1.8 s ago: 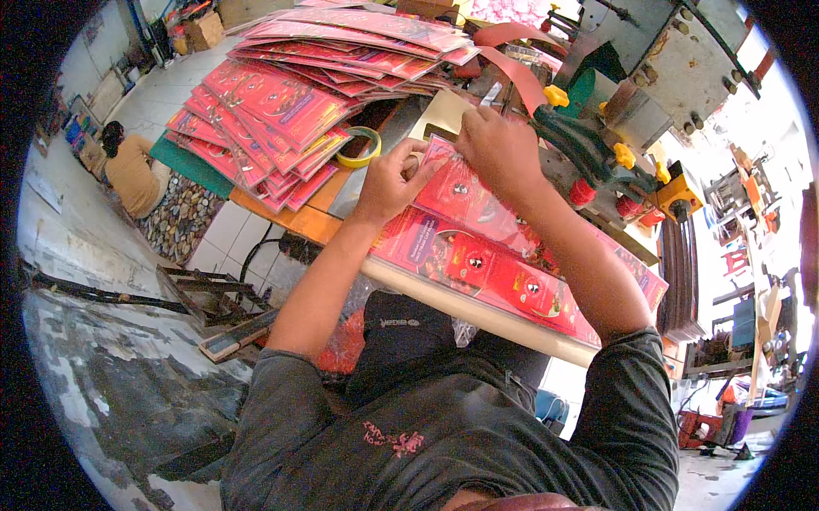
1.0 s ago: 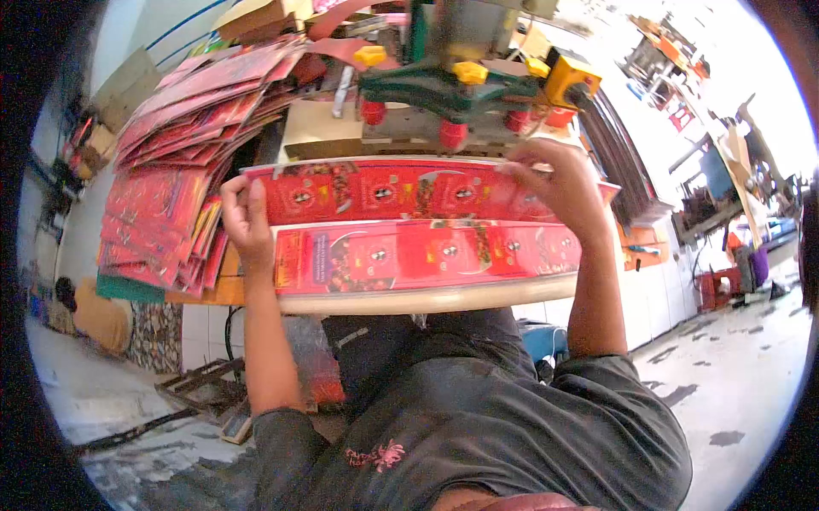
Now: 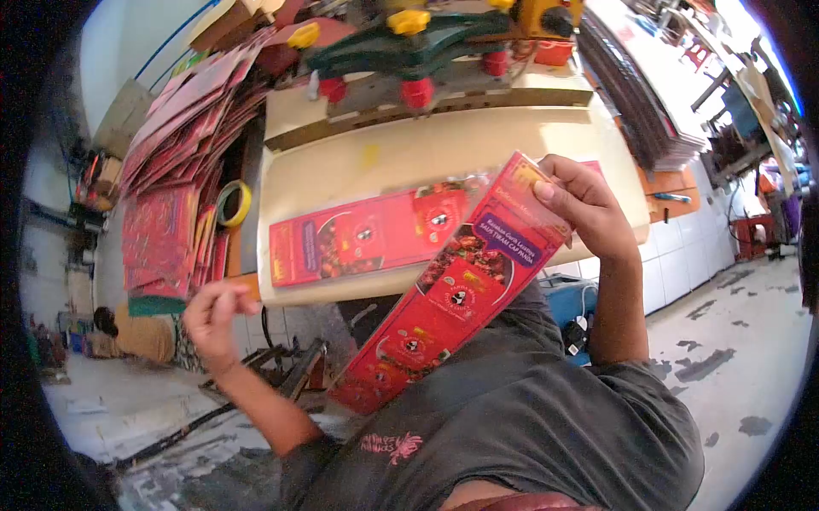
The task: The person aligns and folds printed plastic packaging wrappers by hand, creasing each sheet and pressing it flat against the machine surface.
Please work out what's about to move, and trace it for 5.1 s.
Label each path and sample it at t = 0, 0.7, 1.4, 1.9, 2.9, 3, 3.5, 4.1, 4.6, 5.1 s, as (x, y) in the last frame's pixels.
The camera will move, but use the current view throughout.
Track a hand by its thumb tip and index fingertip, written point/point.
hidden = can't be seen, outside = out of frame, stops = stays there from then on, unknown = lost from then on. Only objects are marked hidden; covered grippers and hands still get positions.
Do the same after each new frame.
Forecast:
long red printed packaging sheet in clear plastic: (442, 310) (395, 273) (396, 275) (391, 287) (461, 341) (462, 353) (469, 401) (433, 373) (461, 305) (509, 261)
left hand: (225, 292)/(237, 289) (411, 183)/(411, 172) (408, 182)/(410, 168) (397, 185)/(391, 182) (440, 371)/(430, 356) (441, 381)/(432, 366) (451, 420)/(446, 407) (416, 430)/(410, 419) (247, 301)/(255, 299) (115, 324)/(122, 327)
right hand: (544, 181)/(534, 188) (453, 193)/(451, 195) (449, 200)/(440, 194) (446, 212)/(445, 207) (478, 340)/(461, 332) (487, 349)/(461, 339) (481, 385)/(465, 379) (502, 367)/(460, 365) (578, 260)/(560, 242) (698, 168)/(686, 151)

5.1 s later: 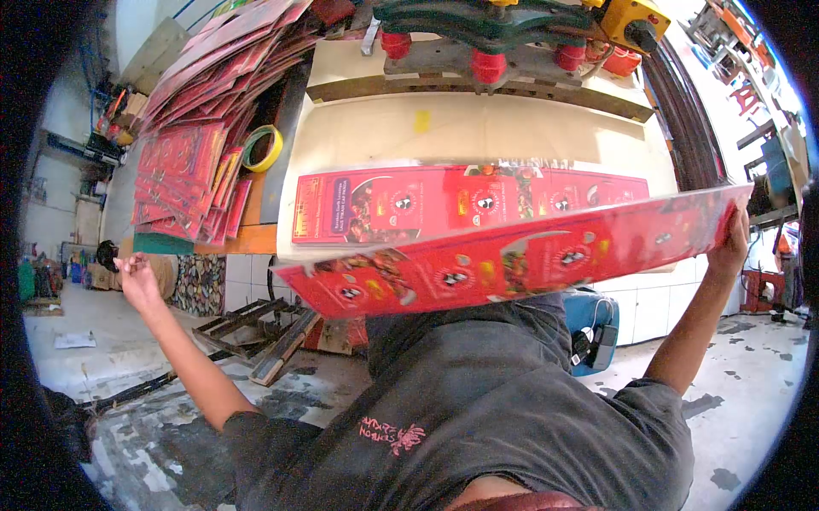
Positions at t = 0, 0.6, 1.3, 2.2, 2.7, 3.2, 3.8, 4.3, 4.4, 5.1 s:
long red printed packaging sheet in clear plastic: (537, 259) (605, 254) (569, 223) (520, 197) (484, 191) (550, 212) (567, 150) (544, 156) (536, 161) (478, 167)
left hand: (116, 261)/(123, 265) (133, 276)/(140, 280) (261, 217)/(329, 200) (290, 161)/(296, 169) (211, 153)/(219, 146) (135, 205)/(145, 192) (168, 280)/(188, 279) (278, 316)/(283, 301) (333, 351)/(346, 339) (375, 382)/(383, 367)
right hand: (736, 214)/(729, 193) (759, 230)/(754, 213) (741, 218)/(738, 199) (731, 198)/(721, 175) (716, 207)/(710, 184) (731, 222)/(728, 203) (724, 223)/(717, 198) (714, 222)/(707, 195) (713, 222)/(706, 197) (679, 187)/(662, 163)

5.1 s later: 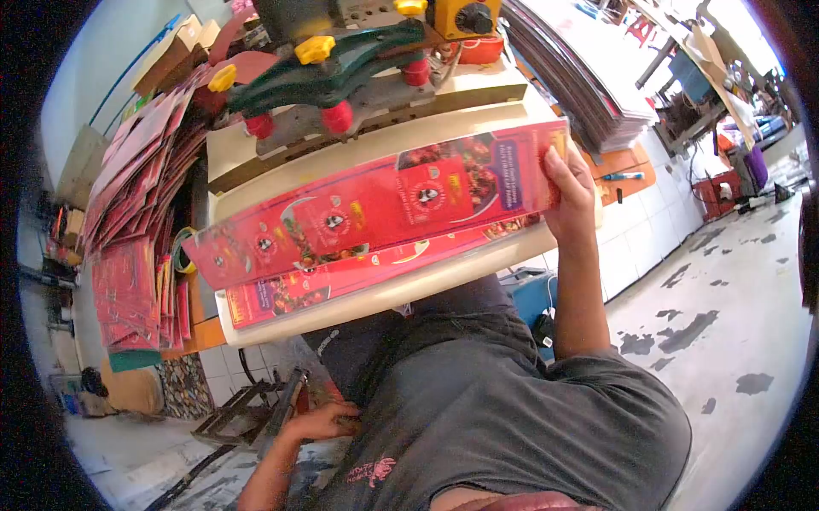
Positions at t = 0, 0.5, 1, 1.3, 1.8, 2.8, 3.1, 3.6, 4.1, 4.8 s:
long red printed packaging sheet in clear plastic: (352, 215) (346, 221) (334, 227) (337, 223) (332, 226) (307, 213) (307, 208) (314, 206) (313, 210) (309, 214)
left hand: (355, 430)/(359, 414) (355, 431)/(360, 424) (357, 424)/(367, 419) (354, 426)/(364, 421) (357, 424)/(364, 419) (191, 314)/(221, 277) (206, 287)/(220, 280) (216, 285)/(234, 286) (215, 284)/(233, 280) (204, 293)/(214, 288)
right hand: (557, 150)/(534, 134) (539, 151)/(515, 137) (535, 157)/(514, 143) (534, 154)/(511, 141) (531, 156)/(511, 145) (546, 149)/(525, 130) stops

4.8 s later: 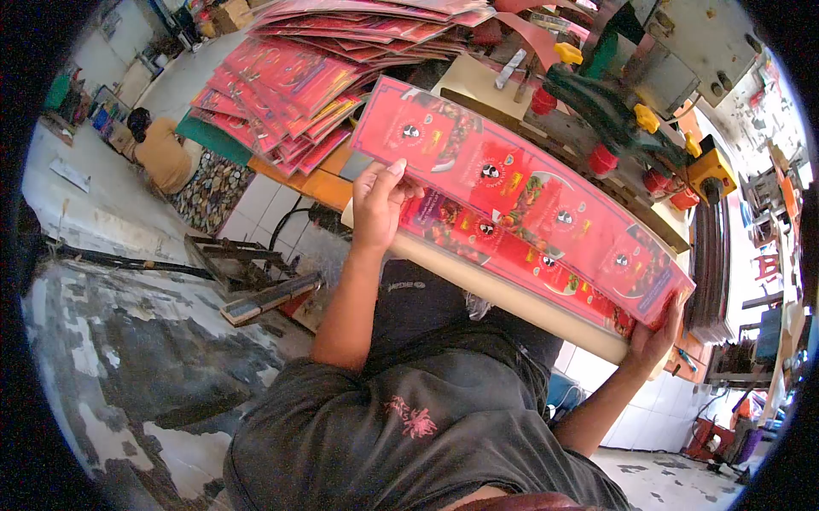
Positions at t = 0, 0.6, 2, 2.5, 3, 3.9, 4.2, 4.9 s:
left hand: (395, 163)/(406, 167) (404, 160)/(414, 165) (422, 163)/(424, 164) stops

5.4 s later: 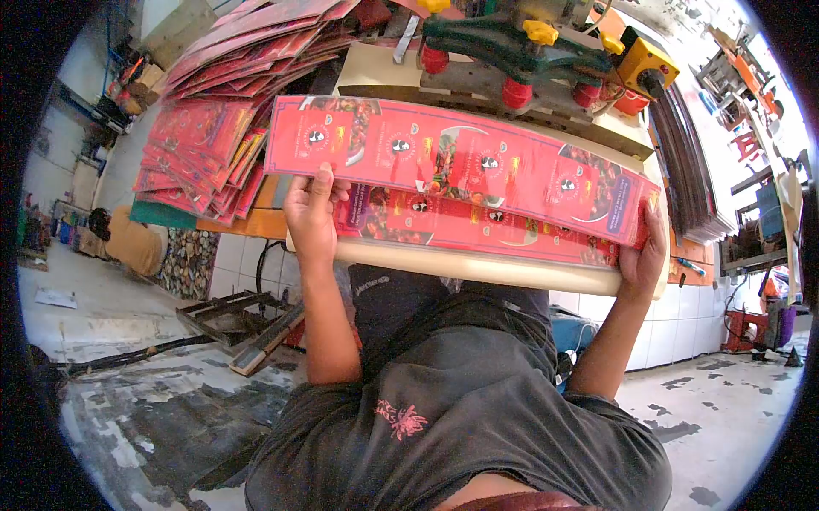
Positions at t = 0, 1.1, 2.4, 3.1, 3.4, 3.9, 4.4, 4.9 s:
long red printed packaging sheet in clear plastic: (463, 160) (470, 152) (483, 161) stops
right hand: (653, 208)/(645, 186) (655, 207)/(648, 186) (678, 212)/(649, 184) (670, 210)/(651, 187) (670, 210)/(652, 187) (673, 211)/(653, 188) (662, 205)/(646, 180) (663, 207)/(650, 177)

